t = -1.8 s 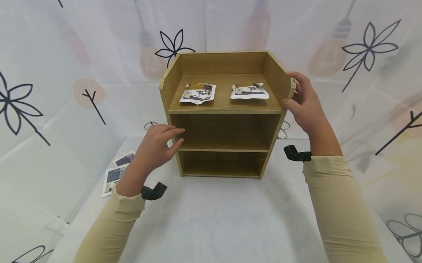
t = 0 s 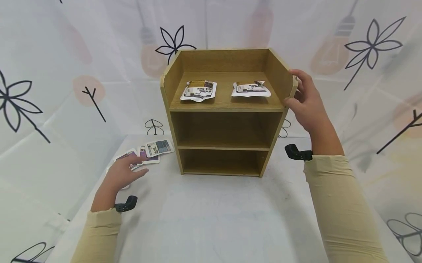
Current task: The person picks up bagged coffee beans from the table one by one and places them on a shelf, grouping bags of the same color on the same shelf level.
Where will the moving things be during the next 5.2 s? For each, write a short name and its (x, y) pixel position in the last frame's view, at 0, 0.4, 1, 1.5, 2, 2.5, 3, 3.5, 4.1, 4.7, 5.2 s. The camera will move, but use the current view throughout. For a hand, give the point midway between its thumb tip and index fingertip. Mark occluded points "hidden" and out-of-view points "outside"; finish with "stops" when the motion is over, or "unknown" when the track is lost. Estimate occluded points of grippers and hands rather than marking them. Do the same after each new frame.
blue and white coffee bag: (118, 176) (120, 175) (124, 174) (122, 175) (121, 175) (119, 173) (118, 171) (119, 169) (122, 167) (127, 162) (131, 158)
left hand: (151, 166) (146, 171) (133, 176) (132, 182) (129, 185) (126, 185) (121, 181) (116, 176) (118, 169) (121, 164) (125, 160)

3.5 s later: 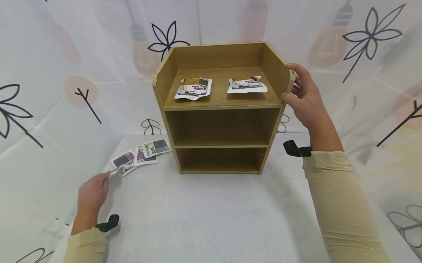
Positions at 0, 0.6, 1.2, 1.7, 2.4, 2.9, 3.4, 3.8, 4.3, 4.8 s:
blue and white coffee bag: (115, 172) (118, 169) (122, 165) (125, 161) (131, 157) (135, 155) (144, 152) (153, 150) (171, 151) (180, 148)
left hand: (113, 178) (115, 171) (117, 166) (120, 162) (123, 158) (127, 156) (132, 154) (142, 155) (161, 156) (173, 152)

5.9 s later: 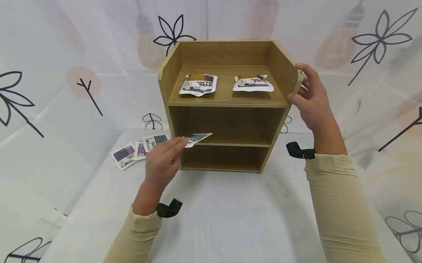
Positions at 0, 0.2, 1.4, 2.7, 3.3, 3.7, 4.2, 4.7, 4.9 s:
blue and white coffee bag: (196, 139) (198, 140) (197, 135) (198, 126) stops
left hand: (189, 143) (194, 144) (205, 147) (208, 135) (208, 136) (207, 142) (203, 148) (191, 152) (186, 152)

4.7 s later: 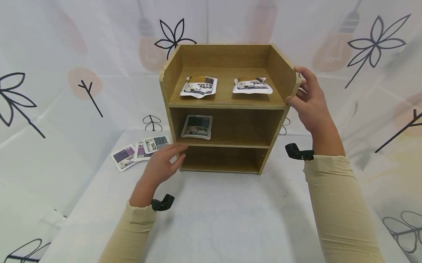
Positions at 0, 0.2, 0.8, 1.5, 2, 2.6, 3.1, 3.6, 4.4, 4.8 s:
left hand: (191, 152) (186, 153) (175, 156) (168, 156) (164, 153) (158, 150) (158, 148) (157, 146) (156, 150) (159, 153)

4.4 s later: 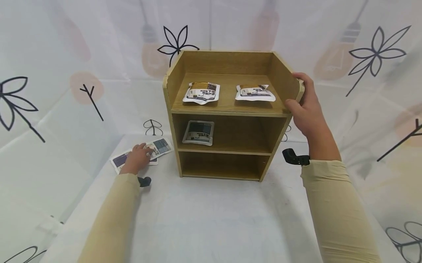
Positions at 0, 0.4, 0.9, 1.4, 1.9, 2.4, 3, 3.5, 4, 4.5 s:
left hand: (156, 154) (159, 158) (160, 158) (162, 157) (157, 155) (160, 158) (155, 157) (151, 152) (148, 149) (146, 147)

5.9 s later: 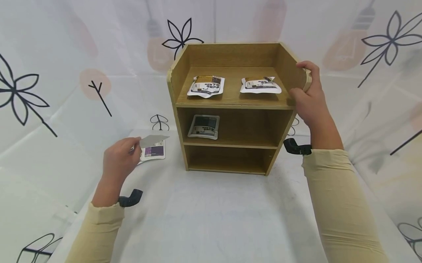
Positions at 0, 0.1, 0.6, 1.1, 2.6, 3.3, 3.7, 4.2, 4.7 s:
blue and white coffee bag: (152, 140) (152, 140) (156, 144) (162, 147) (191, 146) (207, 146) (216, 146) (224, 144) (232, 141)
left hand: (143, 141) (142, 141) (144, 144) (150, 145) (178, 144) (195, 144) (204, 143) (213, 143) (222, 139)

